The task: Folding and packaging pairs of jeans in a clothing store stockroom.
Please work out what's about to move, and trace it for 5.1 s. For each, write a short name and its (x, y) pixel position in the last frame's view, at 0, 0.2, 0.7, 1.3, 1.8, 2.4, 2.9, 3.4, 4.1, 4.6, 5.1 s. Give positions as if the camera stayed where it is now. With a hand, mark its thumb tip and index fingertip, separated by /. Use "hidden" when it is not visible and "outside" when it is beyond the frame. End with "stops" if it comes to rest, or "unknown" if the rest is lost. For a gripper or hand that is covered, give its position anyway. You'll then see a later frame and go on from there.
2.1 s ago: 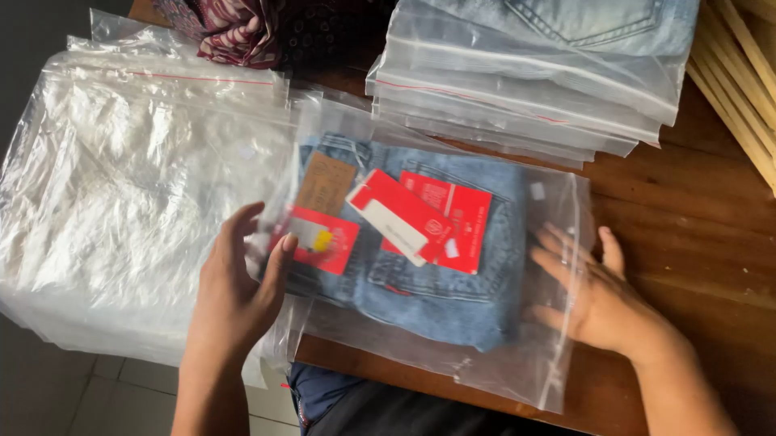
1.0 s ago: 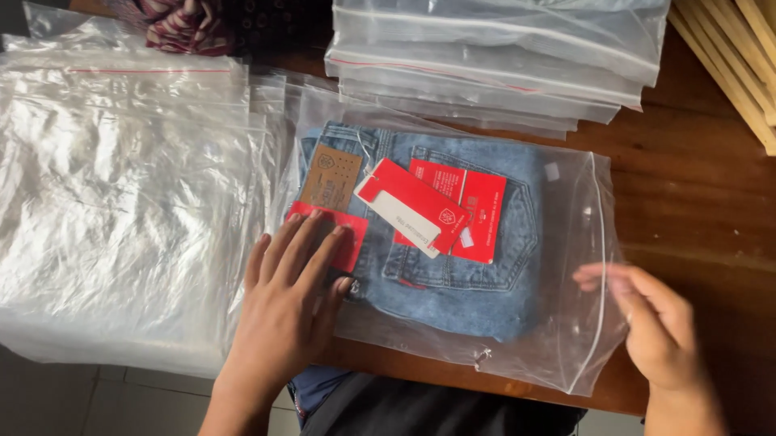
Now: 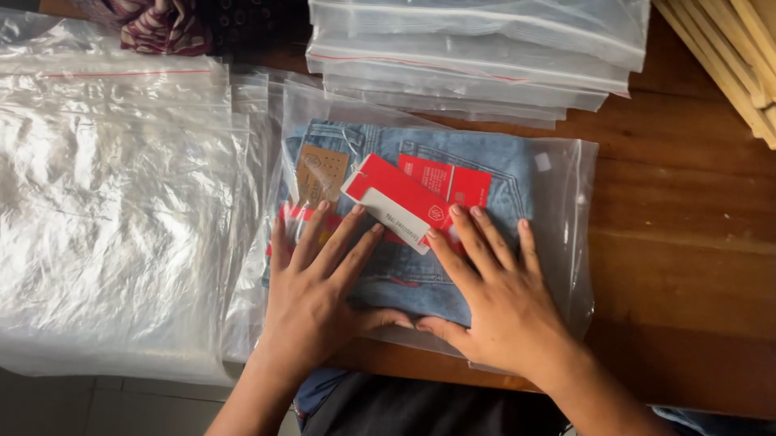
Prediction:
clear zip bag of folded blue jeans with red tags: (417, 228) (420, 230) (418, 226) (418, 225) (419, 225) (397, 230) (394, 235) (406, 243) (413, 244) stops
left hand: (409, 321)/(378, 226) (415, 319)/(371, 225) (398, 162)/(390, 124) (395, 131)/(394, 115) (408, 148)/(403, 112) (488, 241)/(497, 197) (546, 147)/(553, 146) (569, 152)/(561, 147) (576, 163)/(568, 159) (580, 156)/(575, 155) (576, 151)/(568, 153)
right hand: (421, 324)/(434, 231) (424, 324)/(437, 234) (428, 189)/(436, 159) (407, 168)/(420, 121) (454, 174)/(459, 120) (552, 167)/(573, 130) (570, 174)/(588, 140) (587, 159)/(585, 164) (593, 160)/(586, 165) (573, 172)/(582, 171) (580, 167)/(581, 167)

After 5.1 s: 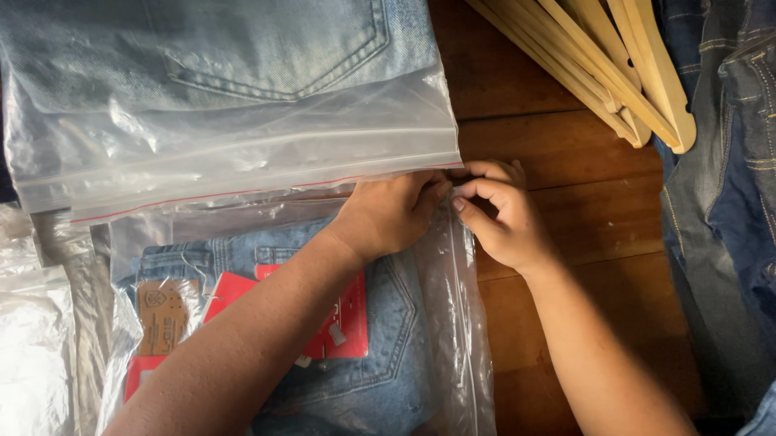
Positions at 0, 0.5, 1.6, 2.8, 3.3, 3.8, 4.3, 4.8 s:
right hand: (451, 206)/(453, 205) (452, 210)/(455, 204) (445, 221)/(453, 216) (446, 238)/(461, 226) (450, 241)/(465, 228) (444, 248)/(464, 241) (451, 256)/(468, 241) (453, 263)/(466, 256)

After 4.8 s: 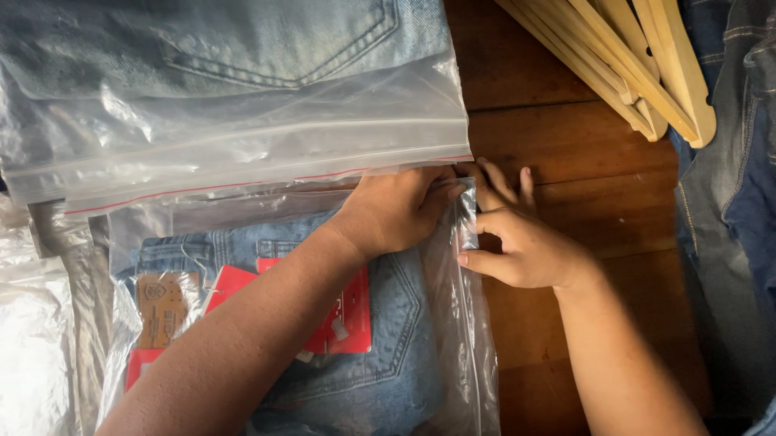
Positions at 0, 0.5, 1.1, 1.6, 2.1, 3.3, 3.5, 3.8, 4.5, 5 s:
right hand: (462, 260)/(476, 253) (459, 260)/(460, 255) (458, 257)/(464, 248) (459, 262)/(471, 246) (460, 268)/(467, 256) (457, 276)/(464, 266) (454, 280)/(460, 270) (455, 280)/(464, 271) (450, 228)/(458, 237) (452, 263)/(477, 255)

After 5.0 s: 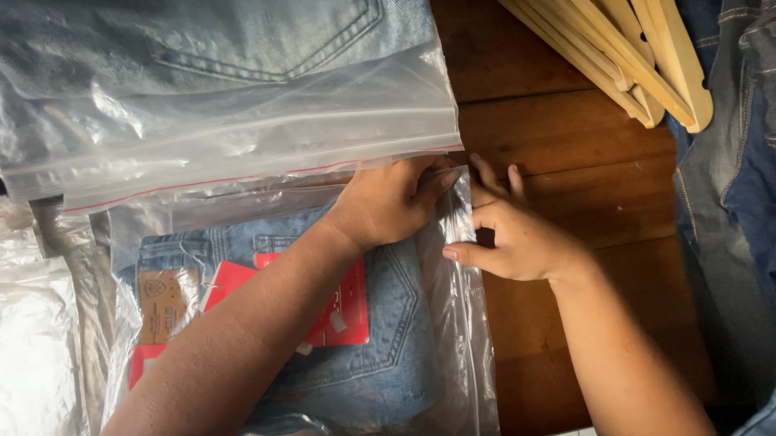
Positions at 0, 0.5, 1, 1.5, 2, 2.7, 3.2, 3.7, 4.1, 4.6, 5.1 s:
right hand: (448, 258)/(473, 249) (445, 262)/(459, 259) (453, 280)/(451, 289) (463, 286)/(454, 282) (463, 285)/(461, 293) (460, 294)/(465, 303) (452, 300)/(470, 313) (463, 322)/(458, 321) (452, 308)/(468, 323) (458, 289)/(467, 311) (466, 332)/(472, 336)

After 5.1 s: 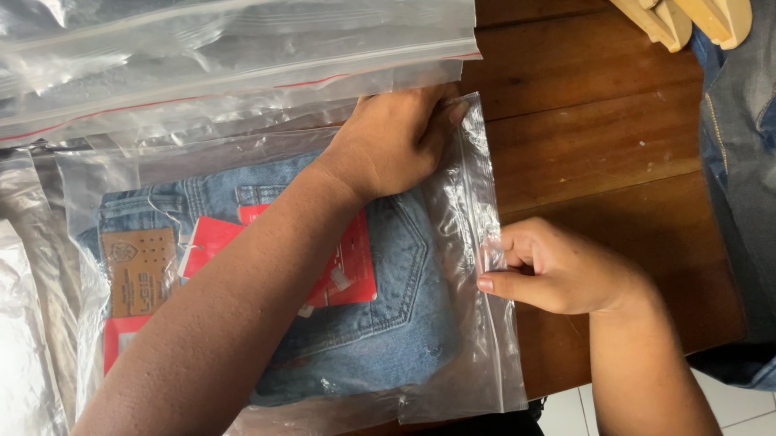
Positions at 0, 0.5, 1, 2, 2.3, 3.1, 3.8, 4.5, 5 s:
left hand: (457, 113)/(445, 123) (458, 114)/(446, 124) (457, 113)/(458, 105) (459, 112)/(451, 114) (459, 113)/(453, 115) (458, 112)/(451, 117) (457, 112)/(455, 113) stops
right hand: (488, 291)/(495, 296) (486, 304)/(497, 309) (492, 274)/(500, 294) (495, 323)/(496, 329) (496, 323)/(499, 334) (500, 345)/(505, 348) (505, 345)/(506, 352) (501, 366)/(495, 370) (500, 355)/(496, 366)

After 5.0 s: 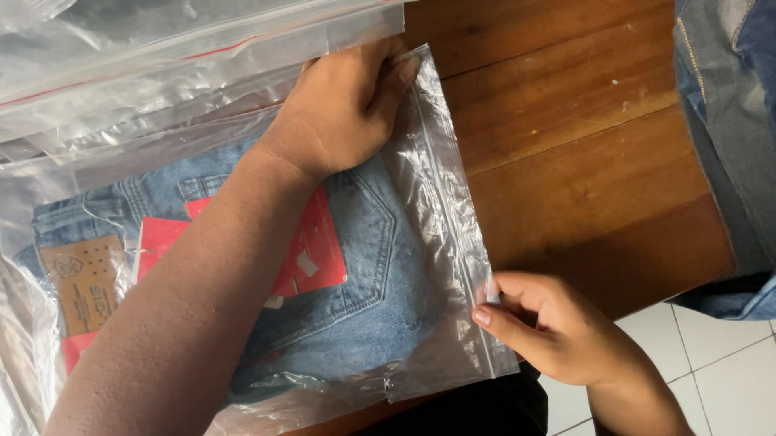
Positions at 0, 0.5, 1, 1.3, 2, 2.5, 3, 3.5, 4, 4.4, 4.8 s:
clear zip bag of folded blue jeans with red tags: (253, 272) (252, 274) (253, 273) (252, 273) (250, 272) (250, 273) (250, 275) (249, 276) (252, 276) (244, 273) (238, 264)
left hand: (405, 72)/(400, 77) (400, 73)/(397, 79) (399, 73)/(396, 80) (401, 74)/(394, 78) (398, 73)/(396, 78) (398, 75)/(402, 71) (398, 74)/(398, 75) (396, 75)/(392, 82) (396, 76)/(394, 80) (395, 79)/(394, 71) (458, 132)/(446, 65)
right hand: (479, 321)/(478, 333) (482, 353)/(475, 345) (483, 343)/(483, 351) (487, 361)/(495, 365) (490, 371)/(510, 373) (493, 381)/(510, 379) (479, 355)/(487, 366) (489, 376)/(500, 378) (479, 347)/(488, 351) (473, 324)/(493, 346) (467, 324)/(483, 343)

